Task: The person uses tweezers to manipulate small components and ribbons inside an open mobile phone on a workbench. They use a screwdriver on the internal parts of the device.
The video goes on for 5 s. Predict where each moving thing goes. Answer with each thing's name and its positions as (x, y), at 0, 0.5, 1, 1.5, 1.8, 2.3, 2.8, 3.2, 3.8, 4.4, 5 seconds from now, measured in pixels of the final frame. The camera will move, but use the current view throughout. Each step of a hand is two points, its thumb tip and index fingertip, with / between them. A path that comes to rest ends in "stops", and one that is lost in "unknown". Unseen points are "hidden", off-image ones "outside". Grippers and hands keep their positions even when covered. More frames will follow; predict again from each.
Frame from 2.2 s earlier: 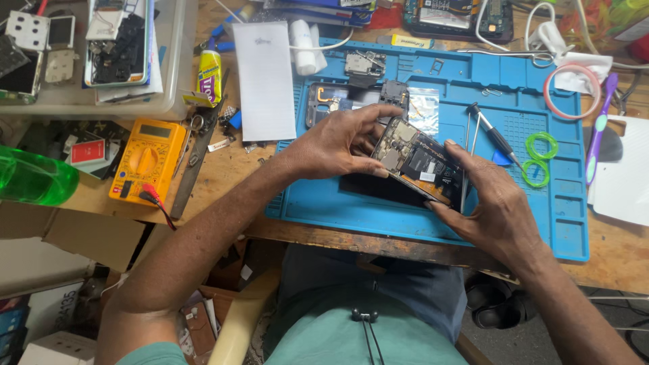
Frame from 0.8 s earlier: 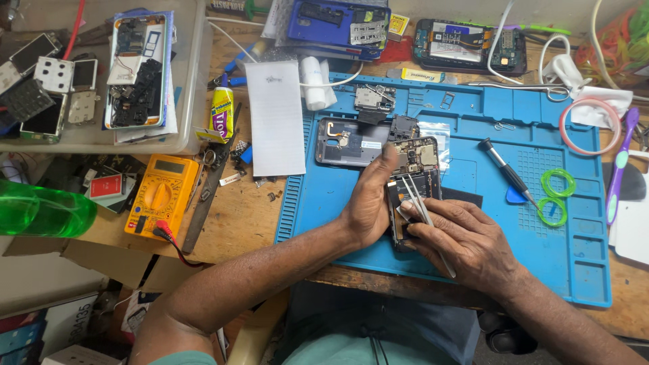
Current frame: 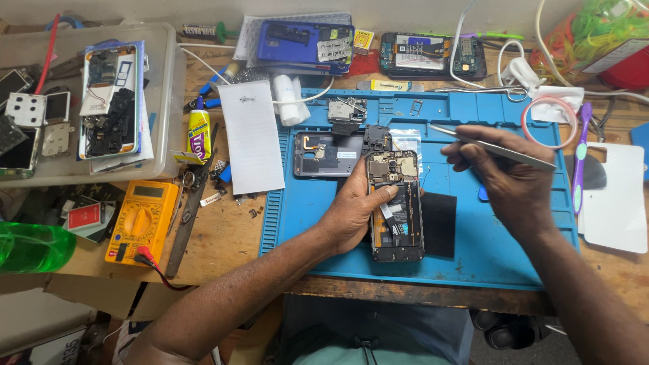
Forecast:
open phone with exposed circuit board and battery: (396, 206) (394, 211) (393, 212) (393, 211) (394, 213) (394, 214) (394, 210) (395, 203) (394, 199) (388, 189) (390, 191)
metal tweezers: (493, 148) (478, 149) (478, 150) (473, 155) (479, 142) (467, 169) (488, 143) (464, 168) (490, 187) (419, 211) (444, 159)
left hand: (394, 188)/(391, 159) (393, 190)/(395, 163) (392, 189)/(393, 166) (392, 191)/(392, 166) (393, 194)/(392, 164) (394, 193)/(393, 164) (393, 195)/(393, 164) (390, 198)/(391, 152) (397, 197)/(384, 150) (383, 183)/(372, 142) (390, 184)/(376, 145)
right hand: (466, 148)/(460, 130) (452, 157)/(446, 149) (452, 159)/(445, 151) (445, 163)/(442, 153) (458, 150)/(448, 148) (437, 172)/(439, 164) (466, 145)/(457, 140) (435, 173)/(442, 163) (458, 177)/(455, 165) (400, 234)/(406, 213) (410, 190)/(427, 152)

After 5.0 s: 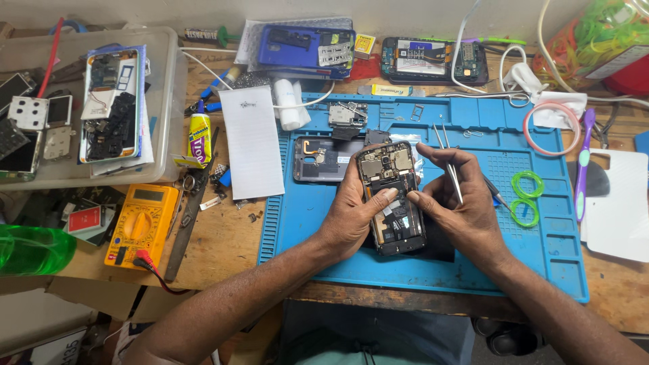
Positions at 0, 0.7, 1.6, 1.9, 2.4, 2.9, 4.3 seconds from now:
open phone with exposed circuit board and battery: (392, 199) (390, 201) (394, 206) (393, 206) (392, 208) (392, 211) (381, 206)
metal tweezers: (449, 167) (445, 170) (441, 171) (440, 170) (497, 175) (484, 177) (466, 167)
left hand: (392, 192)/(380, 151) (397, 192)/(384, 158) (398, 198)/(388, 157) (398, 197)/(388, 157) (396, 195)/(384, 154) (396, 197)/(384, 157) (380, 184)/(376, 137)
right hand: (413, 199)/(431, 159) (419, 199)/(429, 162) (415, 202)/(424, 159) (412, 202)/(424, 158) (507, 174)/(475, 152) (464, 174)/(461, 160) (451, 170)/(464, 192)

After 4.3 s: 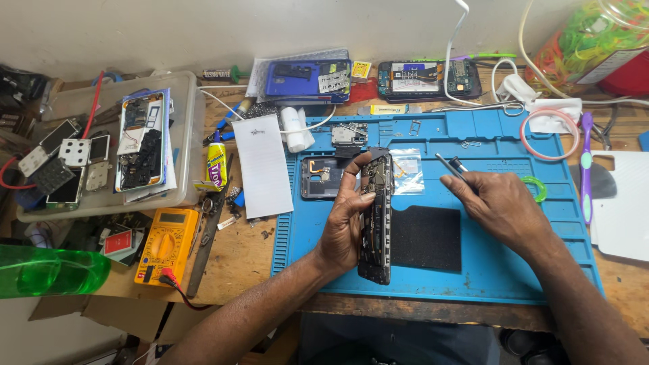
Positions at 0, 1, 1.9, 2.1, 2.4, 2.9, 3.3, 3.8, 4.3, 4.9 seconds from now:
open phone with exposed circuit board and battery: (376, 218) (380, 221) (384, 224) (386, 225) (389, 228) (388, 230) (386, 227) (385, 225) (383, 222) (379, 221)
metal tweezers: (461, 177) (486, 149) (459, 173) (450, 182) (420, 186) (429, 184) (465, 152) (470, 219) (472, 224) (473, 230)
left hand: (372, 197)/(369, 153) (386, 198)/(376, 164) (391, 201)/(376, 164) (395, 203)/(379, 165) (404, 211)/(384, 168) (404, 212)/(384, 170) (399, 208)/(381, 169) (400, 209)/(381, 165) (397, 206)/(375, 163) (394, 203)/(372, 163)
right hand: (446, 181)/(463, 202) (457, 178)/(471, 145) (432, 189)/(442, 169) (431, 194)/(431, 184) (425, 202)/(420, 184) (429, 199)/(426, 184) (449, 183)/(451, 160) (450, 189)/(445, 177) (422, 196)/(413, 183) (437, 191)/(425, 182)

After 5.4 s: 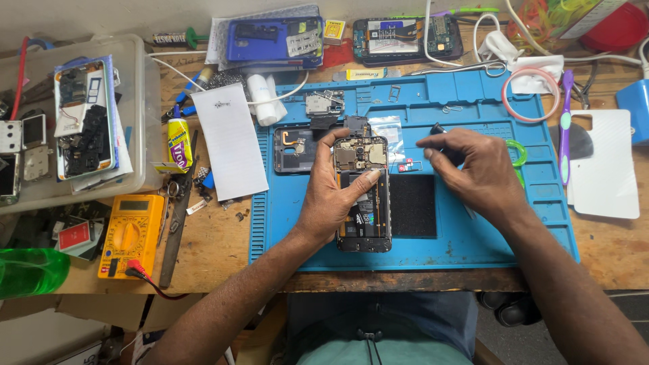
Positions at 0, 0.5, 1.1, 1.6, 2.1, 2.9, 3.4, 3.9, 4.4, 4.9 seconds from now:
open phone with exposed circuit board and battery: (363, 195) (370, 195) (373, 201) (374, 203) (375, 203) (372, 202) (374, 207) stops
metal tweezers: (464, 202) (458, 187) (504, 106) (471, 133) (459, 139) (472, 158) (457, 146) (456, 142) (462, 130) (474, 138)
left hand: (374, 175)/(350, 133) (381, 181)/(356, 138) (383, 183)/(365, 138) (383, 186)/(364, 142) (383, 186)/(364, 139) (386, 186)/(361, 142) (389, 192)/(366, 145) (391, 196)/(367, 145) (393, 197)/(371, 146) (390, 193)/(367, 146)
right hand: (428, 156)/(421, 144) (436, 150)/(433, 139) (495, 125)/(510, 95) (433, 150)/(437, 137) (428, 154)/(430, 143) (429, 160)/(434, 146) (423, 155)/(419, 146) (424, 153)/(420, 142) (430, 145)/(425, 140) (432, 152)/(434, 139)

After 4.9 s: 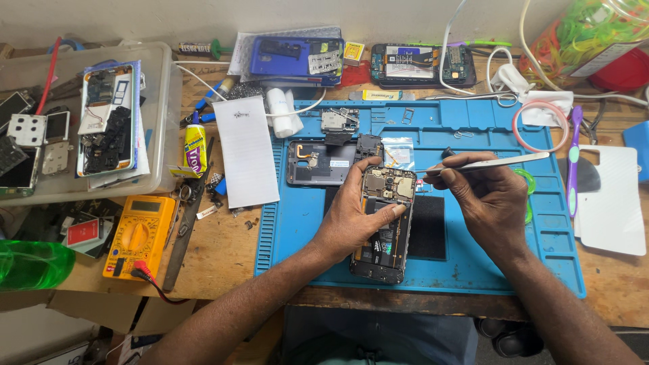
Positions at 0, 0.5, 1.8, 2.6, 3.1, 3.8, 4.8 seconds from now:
metal tweezers: (487, 163) (467, 180) (485, 178) (473, 201) (462, 206) (446, 231) (478, 222)
right hand: (445, 173)/(447, 161) (429, 191)/(434, 181) (445, 180)/(450, 170) (440, 204)/(463, 193) (432, 210)/(449, 199) (421, 221)/(427, 217) (552, 131)/(558, 120)

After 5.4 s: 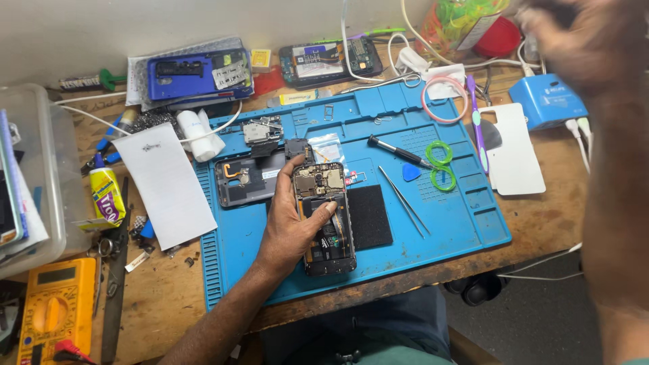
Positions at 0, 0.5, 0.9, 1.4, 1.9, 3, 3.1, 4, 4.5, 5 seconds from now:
long flat metal scalpel: hidden hidden hidden hidden (421, 168) (411, 191) (410, 190) (402, 198) (389, 235) (387, 242)
right hand: (528, 23)/(527, 11) outside (562, 4)/outside (503, 91)/(512, 78) (376, 185)/(378, 173) (365, 199)/(367, 193) (364, 199)/(366, 192) (358, 206)/(360, 197) (351, 219)/(350, 207) (356, 220)/(348, 210)

